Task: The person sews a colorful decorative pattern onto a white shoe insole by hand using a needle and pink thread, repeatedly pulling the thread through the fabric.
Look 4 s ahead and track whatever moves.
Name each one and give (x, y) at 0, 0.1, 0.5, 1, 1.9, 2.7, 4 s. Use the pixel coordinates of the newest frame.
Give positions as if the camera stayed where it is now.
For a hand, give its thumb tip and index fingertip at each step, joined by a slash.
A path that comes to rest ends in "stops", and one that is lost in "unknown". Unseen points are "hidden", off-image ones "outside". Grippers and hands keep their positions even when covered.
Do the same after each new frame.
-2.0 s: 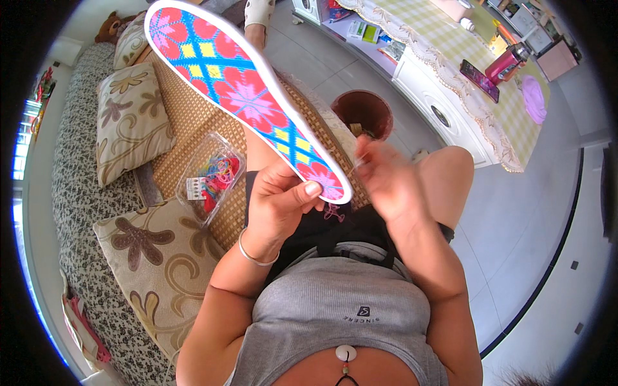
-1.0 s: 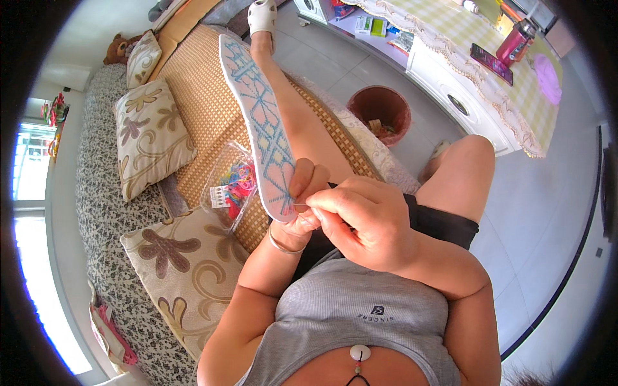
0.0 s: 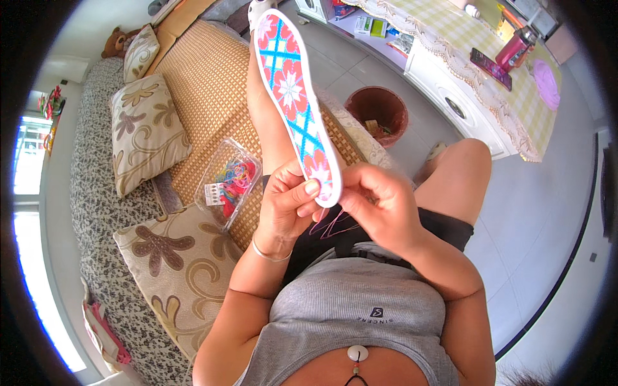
colorful embroidered insole: (293, 101) (293, 102) (297, 99) (261, 93) (232, 112) (223, 147) (243, 113)
sewing needle with pink thread: (339, 196) (344, 194) (369, 185) (407, 171) (340, 174) (331, 177) (348, 190)
left hand: (312, 183)/(322, 173) (324, 184)/(329, 169) (335, 188)/(334, 175) (314, 172)/(309, 157) (314, 176)/(301, 161) (321, 185)/(317, 180) (318, 176)/(318, 158)
right hand: (339, 200)/(334, 193) (352, 187)/(345, 184) (357, 185)/(353, 186) (427, 182)/(427, 168) (359, 183)/(356, 175) (346, 191)/(348, 188) (351, 170)/(342, 170)

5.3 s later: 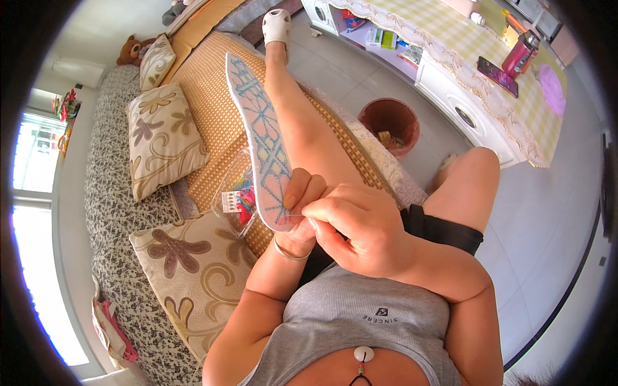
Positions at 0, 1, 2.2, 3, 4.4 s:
colorful embroidered insole: (263, 140) (261, 142) (252, 147) (258, 147) (258, 112)
sewing needle with pink thread: (296, 214) (293, 219) (287, 238) (292, 229) (458, 163)
left hand: (297, 215)/(289, 205) (289, 197)/(286, 208) (293, 228)/(290, 231) (293, 210)/(294, 214) (315, 168)/(312, 159)
right hand: (321, 216)/(314, 213) (317, 223)/(308, 218) (310, 239)/(307, 241) (315, 228)/(311, 227) (500, 165)/(484, 166)

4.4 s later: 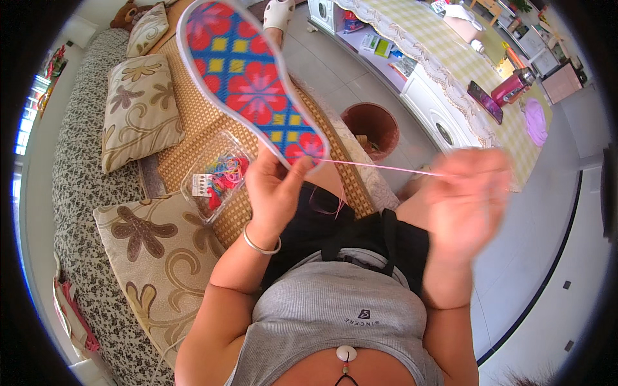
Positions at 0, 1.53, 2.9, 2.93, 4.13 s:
colorful embroidered insole: (256, 92) (230, 120) (259, 93) (249, 93) (265, 116)
sewing needle with pink thread: (454, 175) (340, 171) (421, 148) (444, 150) (290, 201)
left hand: (305, 159)/(303, 150) (326, 180)/(321, 172) (312, 167)/(318, 149) (298, 158)/(302, 145) (289, 191)/(284, 188)
right hand: (493, 182)/(478, 180) (353, 187)/(359, 180) (441, 150)/(435, 145) (458, 153)/(454, 146) (311, 207)/(307, 202)

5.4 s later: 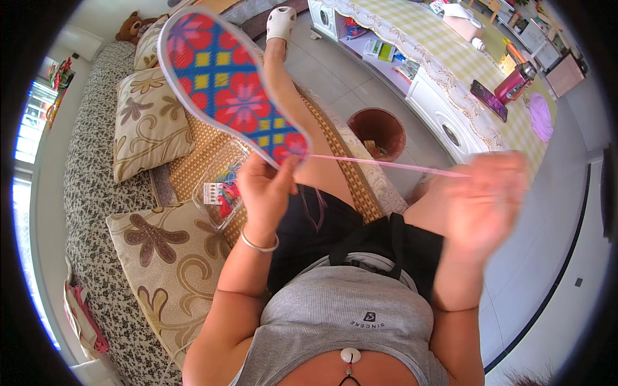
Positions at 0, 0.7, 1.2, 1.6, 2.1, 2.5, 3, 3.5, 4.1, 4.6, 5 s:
colorful embroidered insole: (238, 96) (247, 109) (238, 117) (232, 126) (253, 133) (263, 116) (280, 111) (277, 122) (233, 106) (316, 97) (332, 104)
sewing needle with pink thread: (473, 175) (355, 174) (340, 177) (340, 181) (343, 184) (345, 185) (350, 188) (355, 191) (536, 207) (381, 174) (360, 179)
left hand: (291, 158)/(287, 152) (312, 171)/(307, 160) (316, 179)/(309, 169) (324, 187)/(320, 180) (331, 189)/(328, 185) (330, 183)/(328, 178) (334, 185)/(336, 173) (332, 201)/(340, 183) (268, 158)/(274, 149) (332, 179)/(336, 162) (332, 177)/(341, 173)
right hand: (504, 182)/(502, 172) (371, 184)/(373, 179) (357, 192)/(356, 179) (356, 195)/(354, 189) (350, 194)/(356, 196) (354, 192)/(356, 188) (357, 184)/(351, 188) (364, 169)/(358, 174) (535, 190)/(536, 191) (392, 174)/(389, 169) (366, 174)/(367, 178)

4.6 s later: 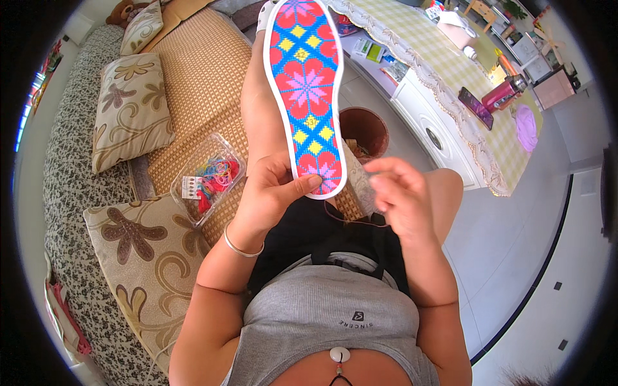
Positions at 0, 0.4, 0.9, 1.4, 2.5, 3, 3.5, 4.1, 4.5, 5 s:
colorful embroidered insole: (307, 95) (323, 102) (336, 102) (341, 102) (314, 102) (253, 122) (260, 122) (271, 114) (340, 107) (327, 112)
sewing needle with pink thread: (368, 176) (347, 180) (355, 188) (356, 191) (345, 203) (303, 218) (303, 219) (311, 212) (327, 213) (343, 213)
left hand: (319, 179)/(323, 162) (319, 177)/(328, 174) (339, 201)/(337, 179) (346, 203)/(341, 181) (319, 202)/(324, 194) (298, 201)/(287, 209) (302, 203)/(292, 210) (301, 198)/(304, 199) (336, 201)/(338, 183) (328, 201)/(334, 192)
right hand: (379, 177)/(376, 171) (353, 176)/(353, 179) (363, 185)/(361, 185) (366, 188)/(361, 189) (360, 208)/(360, 203) (321, 227)/(321, 224) (317, 231)/(320, 217) (329, 216)/(329, 208) (353, 203)/(348, 200) (349, 210)/(350, 205)

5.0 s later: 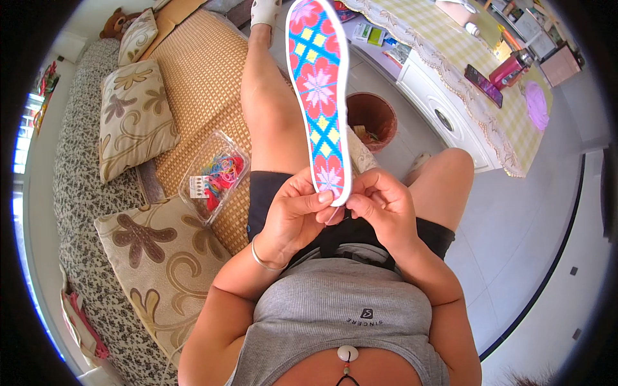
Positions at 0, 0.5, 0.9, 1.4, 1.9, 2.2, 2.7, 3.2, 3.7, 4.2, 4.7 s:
colorful embroidered insole: (320, 96) (278, 108) (276, 110) (301, 98) (314, 88) (287, 80) (242, 77) (294, 77) (291, 76) (294, 76) (320, 89)
sewing needle with pink thread: (346, 203) (309, 206) (309, 207) (326, 199) (339, 186) (376, 185) (574, 192) (346, 177) (338, 178) (340, 179) (334, 178)
left hand: (328, 191)/(335, 181) (290, 194)/(302, 186) (279, 206)/(297, 191) (309, 194)/(317, 182) (330, 193)/(326, 168) (315, 175)/(310, 156) (278, 153)/(276, 145) (322, 177)/(318, 159) (322, 180)/(318, 161) (324, 180)/(319, 164) (324, 181)/(320, 170)
right hand: (352, 199)/(353, 194) (318, 212)/(328, 210) (322, 212)/(331, 210) (335, 201)/(336, 200) (357, 188)/(359, 175) (402, 192)/(402, 181) (580, 205)/(583, 200) (360, 187)/(363, 182) (353, 190)/(355, 185) (354, 193)/(357, 186) (347, 188)/(352, 183)

